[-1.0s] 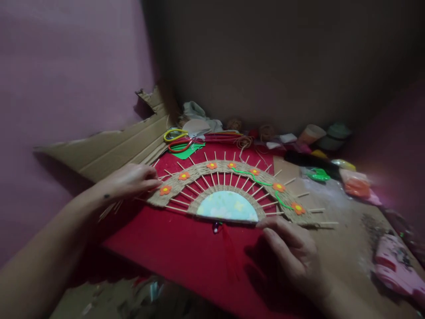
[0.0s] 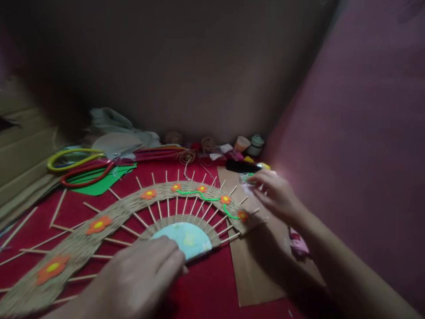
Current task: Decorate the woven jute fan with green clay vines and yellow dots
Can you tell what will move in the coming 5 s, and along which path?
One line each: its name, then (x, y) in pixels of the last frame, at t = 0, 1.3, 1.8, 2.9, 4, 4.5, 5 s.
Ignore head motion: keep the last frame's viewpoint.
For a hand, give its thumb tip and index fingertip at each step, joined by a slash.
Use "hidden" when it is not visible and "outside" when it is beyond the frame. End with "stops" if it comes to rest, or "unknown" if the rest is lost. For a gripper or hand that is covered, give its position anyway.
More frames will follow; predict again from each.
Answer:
woven jute fan with orange flowers: (171, 220) (165, 228) stops
clear bag of green clay: (248, 178) (218, 224) (217, 232) (214, 235) (216, 243) (214, 253) (216, 249)
left hand: (181, 272)/(178, 289) (212, 239)/(210, 242) (215, 243)/(212, 244) (196, 245)/(197, 241) (203, 260)/(212, 257) (204, 271)/(207, 278) (207, 269)/(216, 262)
right hand: (251, 189)/(247, 187) (231, 236)/(219, 218) (229, 239)/(216, 222) (218, 258)/(214, 232) (213, 275)/(208, 232) (213, 286)/(206, 242) (215, 281)/(208, 238)

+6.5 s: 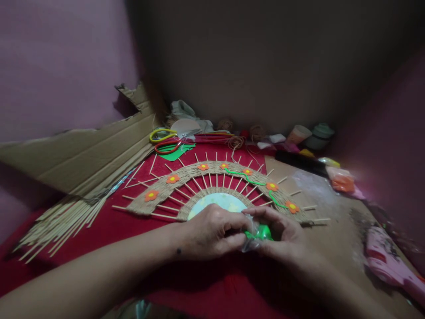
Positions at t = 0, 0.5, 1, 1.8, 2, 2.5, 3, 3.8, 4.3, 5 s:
woven jute fan with orange flowers: (215, 191) (215, 191) (215, 191) (215, 191) (215, 191) (215, 191) (215, 191) (215, 187) (214, 185) (213, 178)
clear bag of green clay: (259, 233) (259, 232) (259, 234) (309, 170) (308, 177) (311, 177) stops
small piece of green clay: hidden hidden hidden (242, 220) (244, 222) (246, 221) (247, 220) (267, 215) (278, 212) (271, 223)
left hand: (243, 238)/(250, 244) (245, 238)/(255, 240) (242, 240)/(250, 247) (247, 232)/(251, 221) (247, 233)/(250, 222) (243, 249)/(255, 241) (250, 229)/(253, 224) (231, 225)/(242, 202) (229, 222)/(246, 192) (225, 212)/(244, 195)
right hand: (250, 248)/(247, 216) (251, 246)/(247, 215) (249, 249)/(246, 216) (305, 166)/(307, 165) (306, 166)/(306, 163) (222, 257)/(216, 210) (266, 206)/(253, 192) (277, 194)/(276, 195) (278, 200)/(270, 208) (272, 219)/(263, 222)

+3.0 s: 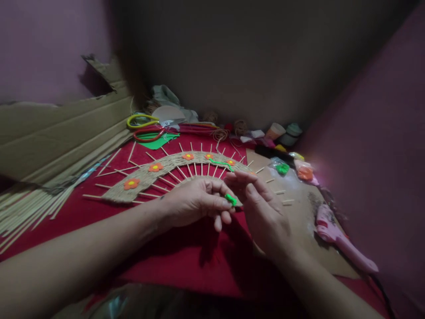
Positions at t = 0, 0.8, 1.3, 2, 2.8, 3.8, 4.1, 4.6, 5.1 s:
woven jute fan with orange flowers: (196, 177) (200, 175) (200, 173) (199, 167) (195, 157) (196, 161) stops
small piece of green clay: (230, 200) (247, 196) (255, 194) (250, 202) hidden (300, 206) (292, 200) (287, 206) (286, 205)
left hand: (232, 207)/(235, 203) (215, 208)/(225, 188) (213, 206)/(228, 179) (209, 198)/(227, 182) (210, 183)/(215, 167) (209, 172)/(213, 171) stops
right hand: (246, 187)/(236, 175) (256, 179)/(255, 180) (256, 184)/(249, 191) (251, 198)/(244, 202) (256, 190)/(253, 200) (301, 200)/(295, 199) (292, 197)/(285, 196) (287, 201)/(284, 201) (286, 207)/(286, 201)

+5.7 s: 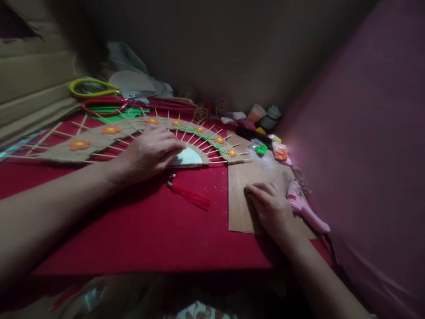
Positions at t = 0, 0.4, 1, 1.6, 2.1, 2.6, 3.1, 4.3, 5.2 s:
small piece of green clay: hidden hidden hidden (250, 188) (243, 182) (244, 185) (243, 191) (244, 199) hidden
left hand: (180, 151)/(185, 150) (182, 152)/(185, 152) (182, 155)/(186, 156) (182, 155)/(186, 157) (183, 156)/(185, 158) (183, 157)/(186, 158) (184, 157)/(186, 158) (185, 158)/(187, 160) (184, 161)/(187, 162)
right hand: (251, 193)/(244, 188) (242, 200)/(247, 179) (235, 208)/(243, 181) (232, 216)/(241, 187) (231, 202)/(246, 176) (229, 209)/(248, 183) (229, 214)/(245, 185) (233, 237)/(241, 200) (219, 226)/(236, 189)

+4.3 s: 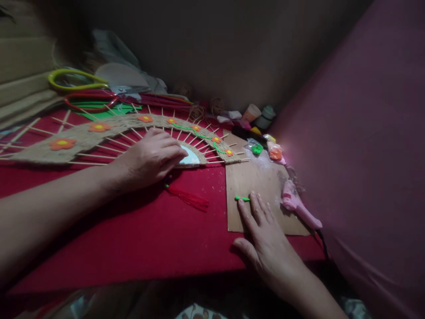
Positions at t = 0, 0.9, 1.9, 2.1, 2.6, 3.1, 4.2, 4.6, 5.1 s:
small piece of green clay: (242, 199) hidden hidden (245, 193) (243, 200) (244, 195) (249, 197) stops
left hand: (182, 159)/(184, 160) (181, 162)/(184, 163) (179, 156)/(185, 156) (205, 173)/(210, 161) (256, 230)/(243, 191) (252, 227)/(236, 189) (262, 242)/(251, 197) (264, 241)/(247, 195) (263, 244)/(253, 198)
right hand: (231, 237)/(238, 200) (218, 227)/(234, 189) (221, 214)/(230, 178) (235, 211)/(249, 179) (236, 224)/(244, 191) (237, 225)/(247, 191) (238, 223)/(247, 190) (240, 219)/(250, 187) (231, 239)/(245, 200)

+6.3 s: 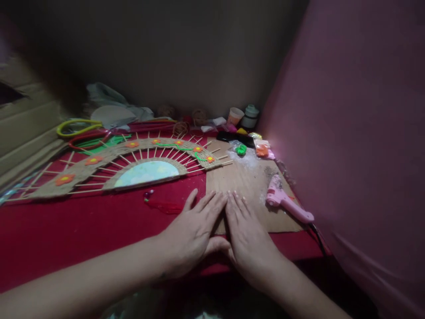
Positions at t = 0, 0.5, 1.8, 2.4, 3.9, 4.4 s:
left hand: (232, 236)/(227, 193) (234, 228)/(228, 190) (232, 225)/(226, 188) (234, 225)/(227, 186) (225, 222)/(218, 186) (219, 210)/(214, 176)
right hand: (217, 229)/(224, 194) (219, 220)/(225, 190) (221, 219)/(223, 190) (229, 212)/(225, 186) (218, 215)/(233, 185) (218, 212)/(235, 180)

